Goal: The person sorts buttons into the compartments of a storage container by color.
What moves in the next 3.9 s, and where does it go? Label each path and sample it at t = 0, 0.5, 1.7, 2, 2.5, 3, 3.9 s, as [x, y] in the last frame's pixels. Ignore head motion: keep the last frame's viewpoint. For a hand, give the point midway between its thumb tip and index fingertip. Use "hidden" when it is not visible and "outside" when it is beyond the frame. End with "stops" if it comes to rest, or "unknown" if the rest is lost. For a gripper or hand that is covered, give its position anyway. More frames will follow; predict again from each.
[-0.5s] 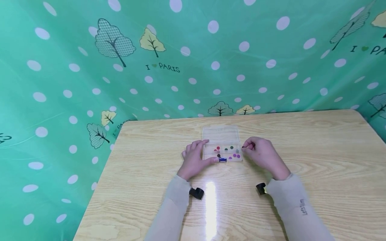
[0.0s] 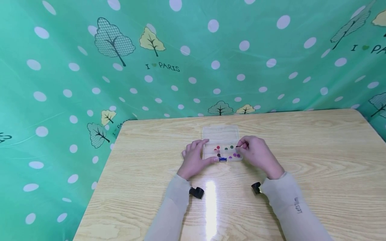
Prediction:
small black button: [237, 147] [230, 148] [219, 150] [216, 152] [213, 153] [212, 153] hidden
right hand: [236, 149] [231, 151] [217, 154] [215, 154] stops

